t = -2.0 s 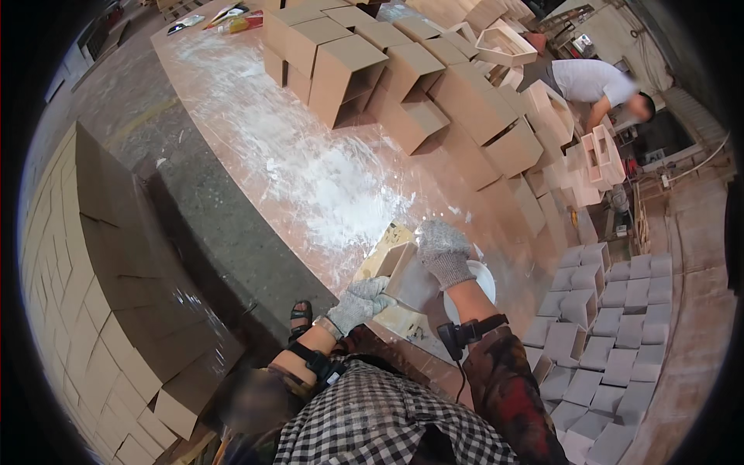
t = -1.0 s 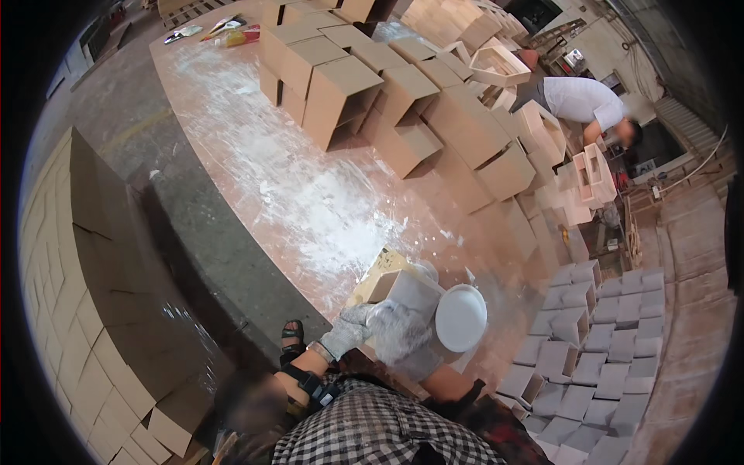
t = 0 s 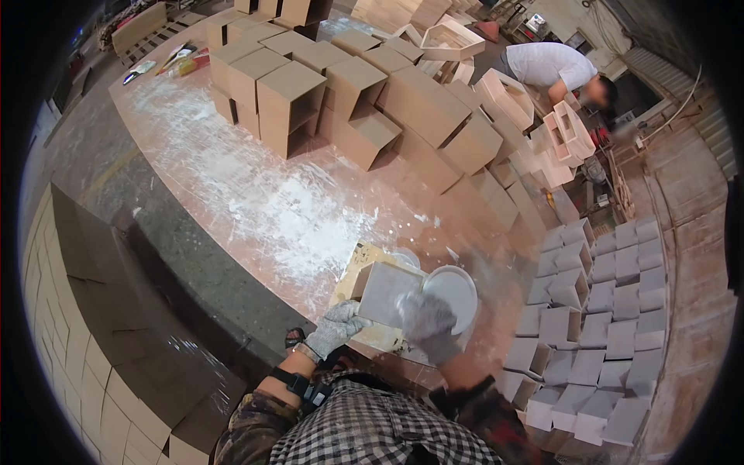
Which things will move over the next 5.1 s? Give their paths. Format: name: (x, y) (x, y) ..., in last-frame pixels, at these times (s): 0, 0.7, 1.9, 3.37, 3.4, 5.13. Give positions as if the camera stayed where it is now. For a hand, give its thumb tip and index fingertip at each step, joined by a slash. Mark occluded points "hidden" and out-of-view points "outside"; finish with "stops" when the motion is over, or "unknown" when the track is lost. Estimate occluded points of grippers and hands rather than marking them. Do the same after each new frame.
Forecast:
small open wooden box, partly painted grey: (386, 293) (385, 290) (383, 293) (388, 294) (389, 295) (362, 302)
small paint-soaked wiping pad: (407, 302) (366, 310) (413, 277) (455, 297) (456, 300) hidden
left hand: (368, 324)/(369, 314) (367, 324)/(368, 311) (369, 322)/(370, 314) (352, 299)/(360, 292) (351, 287)/(359, 284) (334, 289)/(342, 282)
right hand: (407, 313)/(406, 303) (370, 312)/(372, 307) (414, 294)/(411, 285) (455, 289)/(457, 284) (455, 295)/(457, 290) (433, 329)/(440, 313)

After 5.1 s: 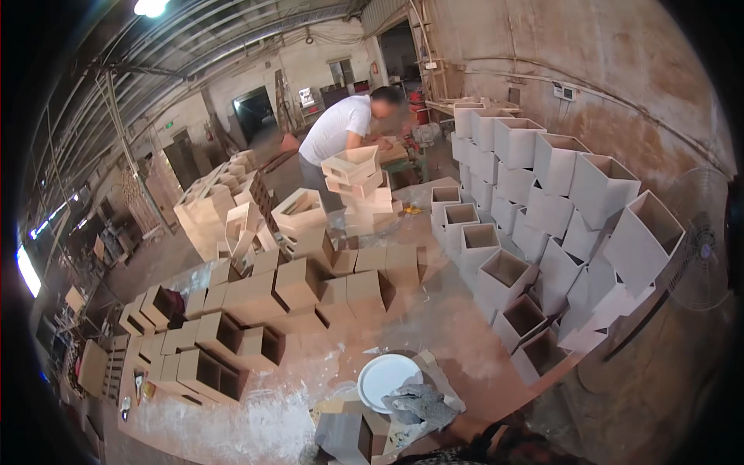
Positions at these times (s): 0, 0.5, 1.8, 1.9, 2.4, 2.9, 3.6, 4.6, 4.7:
left hand: (319, 447)/(324, 438) (319, 441)/(324, 432) (324, 450)/(328, 439) (324, 449)/(328, 439) (326, 452)/(335, 450) (337, 458)/(341, 456) (345, 448)/(343, 448) (344, 455)/(344, 452) (345, 455)/(346, 452)
right hand: (402, 410)/(389, 399) (403, 404)/(391, 396) (405, 409)/(393, 403) (405, 408)/(393, 406) (402, 408)/(390, 402) (393, 424)/(379, 414) (358, 424)/(358, 419) (330, 443)/(329, 437) (328, 427)/(329, 420)

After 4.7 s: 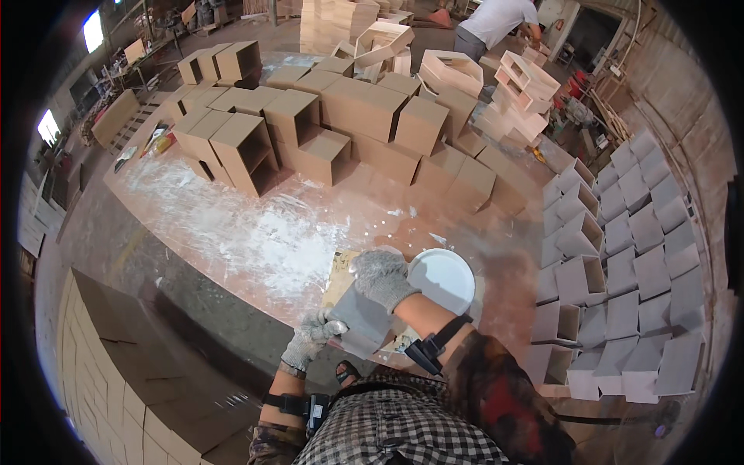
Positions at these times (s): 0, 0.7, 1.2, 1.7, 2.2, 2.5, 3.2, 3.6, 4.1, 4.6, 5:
small paint-soaked wiping pad: (357, 266) (318, 319) (357, 326) (372, 329) (364, 327) (359, 327) (348, 325) (334, 318) (361, 282) (404, 279) (423, 287)
left hand: (341, 327)/(341, 321) (341, 330)/(337, 315) (348, 330)/(345, 329) (351, 327)/(345, 327) (347, 325)/(347, 328) (338, 324)/(333, 321) (345, 329)/(342, 325) (346, 328)/(344, 329) (351, 333)/(350, 330) (345, 339)/(346, 332) (342, 352)/(345, 340)
right hand: (350, 285)/(354, 278) (330, 320)/(327, 315) (363, 331)/(355, 324) (374, 335)/(372, 324) (380, 313)/(386, 305) (350, 328)/(358, 316) (358, 319)/(354, 313) (347, 313)/(349, 310) (363, 290)/(365, 282) (400, 289)/(405, 282) (419, 295)/(416, 283)

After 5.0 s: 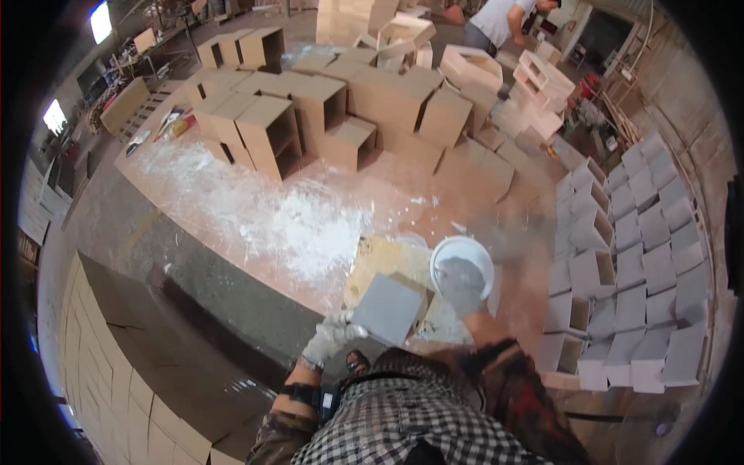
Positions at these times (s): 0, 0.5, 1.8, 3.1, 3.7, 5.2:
small open wooden box, partly painted grey: (389, 309) (363, 301) (391, 306) (395, 293) (396, 301) (388, 294)
small paint-soaked wiping pad: (445, 272) hidden hidden (457, 292) (418, 273) (377, 309)
left hand: (366, 334)/(368, 323) (352, 324)/(353, 316) (365, 287)/(369, 302) (388, 330)/(391, 319) (383, 338)/(385, 326) (367, 333)/(372, 324)
right hand: (441, 280)/(439, 268) (362, 300)/(365, 295) (437, 301)/(438, 289) (451, 299)/(453, 292) (422, 285)/(419, 274) (390, 288)/(388, 276)

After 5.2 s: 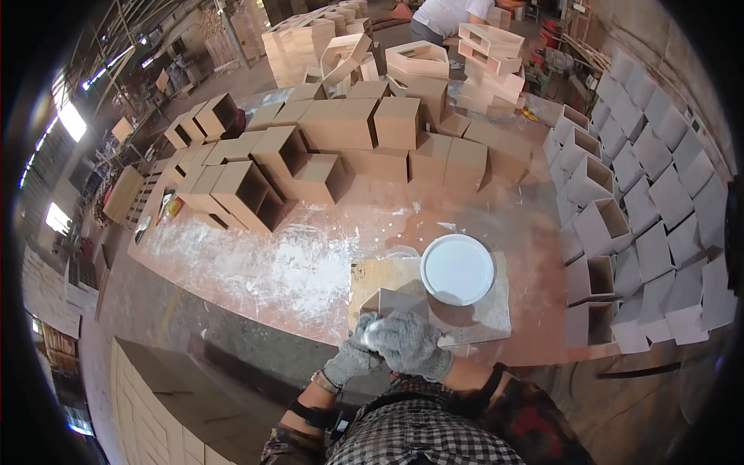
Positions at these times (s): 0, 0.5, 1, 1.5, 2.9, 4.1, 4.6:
small open wooden box, partly painted grey: (395, 312) (394, 303) (391, 291) (391, 309) hidden (385, 319) (390, 316)
left hand: (383, 354)/(386, 344) (392, 342)/(394, 334) (398, 334)/(394, 326) (413, 344)/(409, 330) (400, 339)/(403, 325) (397, 344)/(399, 331) (416, 342)/(415, 327)
right hand: (382, 309)/(375, 299) (397, 343)/(390, 338) (495, 289)/(486, 282) (489, 284)/(480, 274) (525, 273)/(507, 262) (537, 283)/(521, 276) (526, 277)/(516, 262)

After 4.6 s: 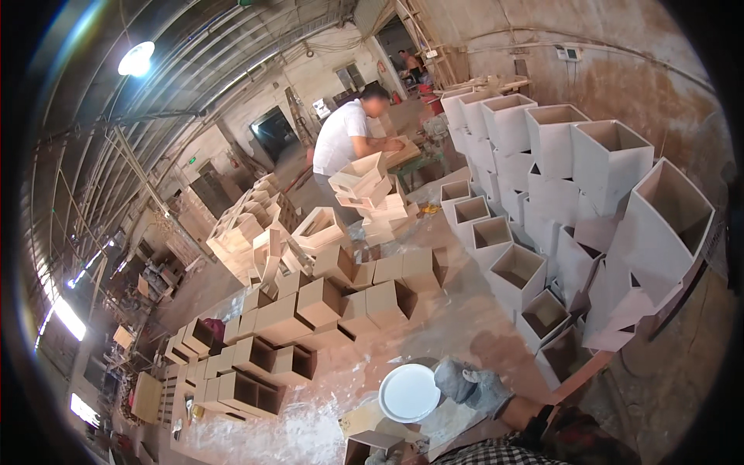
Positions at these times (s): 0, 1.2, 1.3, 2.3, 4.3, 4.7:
small open wooden box, partly painted grey: (372, 449) (383, 452) (382, 452) (386, 449) (401, 453) (418, 450)
left hand: (401, 458)/(399, 448) (362, 453)/(369, 445) (363, 453)/(370, 446) (369, 449)/(378, 443) (395, 462)/(396, 450) (426, 462)/(421, 452)
right hand: (461, 373)/(449, 366) (471, 375)/(457, 372) (471, 375)/(457, 373) (477, 387)/(462, 381) (397, 450)/(396, 446) (399, 440)/(395, 437)

